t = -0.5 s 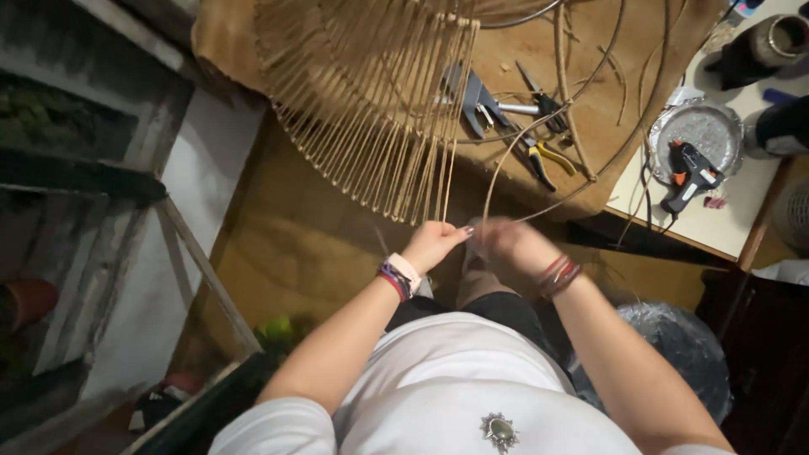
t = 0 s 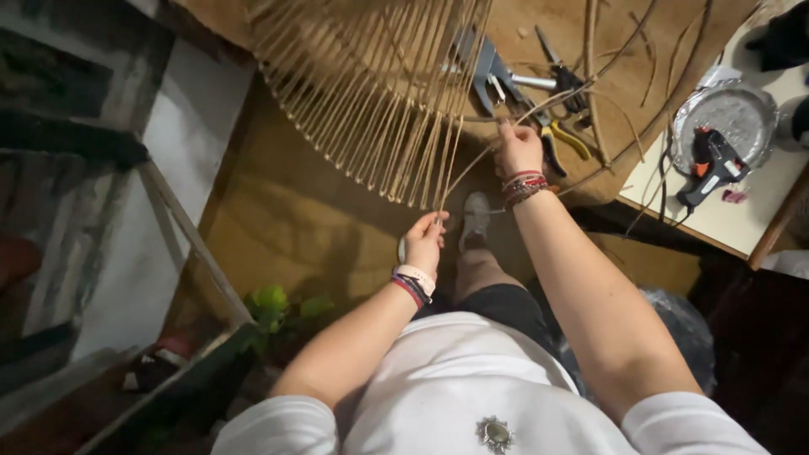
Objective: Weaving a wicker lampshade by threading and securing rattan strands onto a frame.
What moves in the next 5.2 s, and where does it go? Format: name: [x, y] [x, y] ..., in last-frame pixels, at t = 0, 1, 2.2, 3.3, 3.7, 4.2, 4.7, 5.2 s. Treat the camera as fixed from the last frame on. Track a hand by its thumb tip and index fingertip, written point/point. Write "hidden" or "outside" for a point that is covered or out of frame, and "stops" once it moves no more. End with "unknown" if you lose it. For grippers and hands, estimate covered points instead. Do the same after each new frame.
long tan rattan strand: [478, 159] [442, 216] [442, 235] [437, 251] [440, 247] [435, 248] [437, 250] [443, 243]
left hand: [438, 220]/[443, 213] [443, 216]/[443, 207] [439, 232]/[455, 242] [443, 251]/[443, 272] [438, 246]/[442, 257] [449, 254]/[438, 257] [445, 251]/[447, 256] [446, 254]/[455, 264]
right hand: [498, 121]/[504, 132] [458, 186]/[451, 178] [489, 288]/[477, 285] [471, 243]/[465, 231] [448, 263]/[451, 249] [483, 270]/[466, 267] [470, 285]/[466, 281] [465, 291]/[466, 284]

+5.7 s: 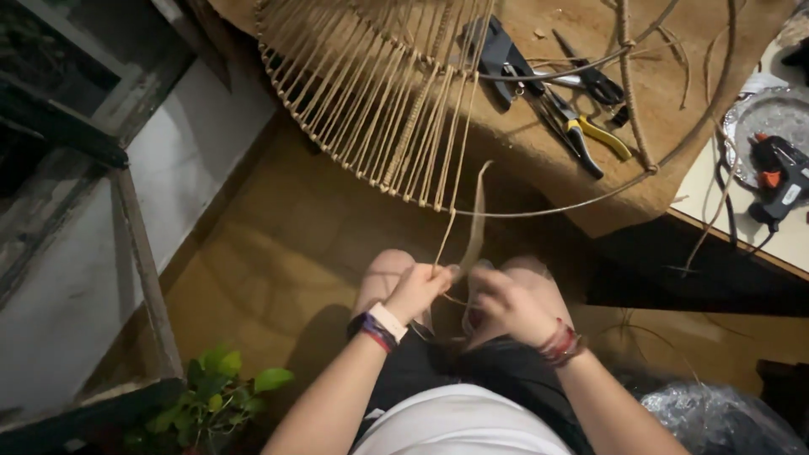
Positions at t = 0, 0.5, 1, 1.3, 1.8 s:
long tan rattan strand: [439, 259] [438, 248] [441, 247] [457, 213] [459, 165]
left hand: [448, 278]/[444, 287] [455, 271]/[438, 277] [447, 266]/[445, 268] [455, 207]/[459, 224] [467, 203]/[466, 215]
right hand: [483, 298]/[477, 279] [487, 267]/[472, 245] [500, 259]/[474, 239] [508, 197]/[494, 195] [483, 65]/[484, 71]

